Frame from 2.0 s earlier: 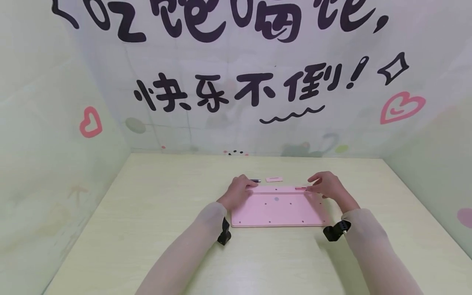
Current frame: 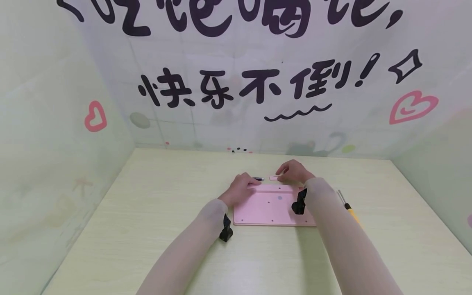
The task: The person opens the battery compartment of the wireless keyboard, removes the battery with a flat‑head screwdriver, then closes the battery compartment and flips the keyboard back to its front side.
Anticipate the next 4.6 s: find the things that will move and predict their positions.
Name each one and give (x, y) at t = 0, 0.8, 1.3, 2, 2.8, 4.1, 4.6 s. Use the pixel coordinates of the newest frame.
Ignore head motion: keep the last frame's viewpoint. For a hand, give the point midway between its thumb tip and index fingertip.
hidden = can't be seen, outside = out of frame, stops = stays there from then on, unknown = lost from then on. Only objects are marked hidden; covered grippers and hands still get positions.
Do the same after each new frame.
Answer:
small pink battery cover: (277, 178) (276, 177) (277, 177) (287, 177) (304, 186) stops
right hand: (279, 178) (278, 178) (280, 178) (291, 178) (309, 186) stops

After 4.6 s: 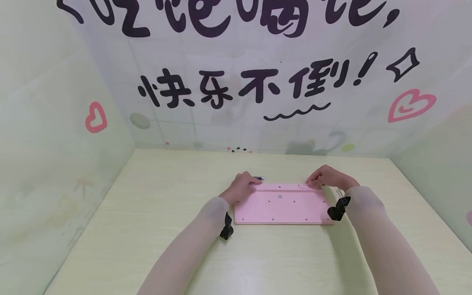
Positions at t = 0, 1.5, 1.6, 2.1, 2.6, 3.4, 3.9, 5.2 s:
left hand: (259, 186) (259, 187) (259, 187) (259, 186) (259, 187) (259, 186) (255, 187) (241, 208)
right hand: (310, 185) (308, 185) (308, 184) (309, 186) (308, 186) (310, 185) (314, 186) (323, 208)

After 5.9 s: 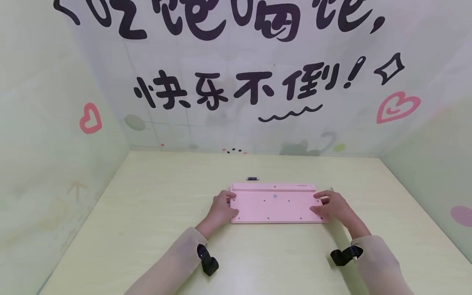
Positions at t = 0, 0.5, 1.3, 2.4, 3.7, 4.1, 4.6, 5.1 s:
pink wireless keyboard: (277, 203) (277, 202) (276, 198) (276, 196) (269, 186) (268, 182) (267, 178) (265, 178)
small pink battery cover: (303, 186) (303, 185) (302, 182) (302, 181) (295, 176) hidden hidden hidden
left hand: (237, 206) (236, 203) (236, 197) (240, 193) (235, 172) (238, 165) (242, 158) (245, 156)
right hand: (315, 205) (316, 204) (315, 199) (314, 198) (309, 198) (309, 203) (301, 203) (286, 205)

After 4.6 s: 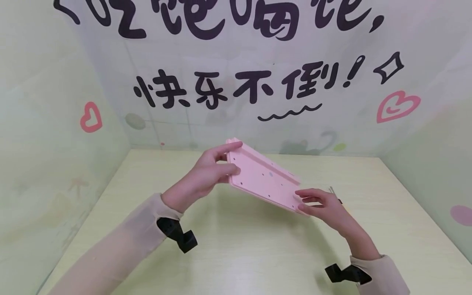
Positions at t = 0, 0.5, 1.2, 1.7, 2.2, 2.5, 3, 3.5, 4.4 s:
pink wireless keyboard: (265, 177) (264, 177) (261, 171) (267, 161) (279, 160) (284, 161) (284, 158) (285, 157) (293, 156)
left hand: (241, 157) (244, 155) (251, 149) (262, 139) (279, 119) (289, 117) (290, 110) (290, 112) (282, 137)
right hand: (300, 202) (284, 203) (276, 198) (285, 188) (293, 182) (296, 183) (293, 180) (293, 180) (299, 175)

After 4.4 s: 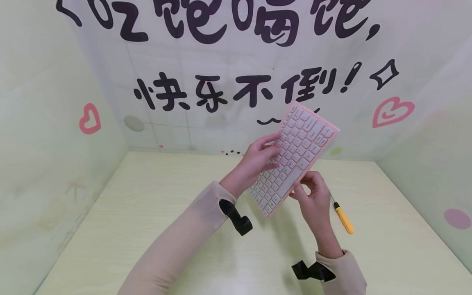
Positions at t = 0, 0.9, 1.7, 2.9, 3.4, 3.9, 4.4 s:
pink wireless keyboard: (293, 159) (302, 154) (309, 150) (299, 155) (290, 160) (285, 168) (280, 184)
left hand: (282, 140) (260, 167) (253, 177) (242, 178) (233, 178) (228, 176) (231, 183)
right hand: (299, 178) (306, 171) (317, 166) (317, 166) (333, 163) (338, 163) (332, 179)

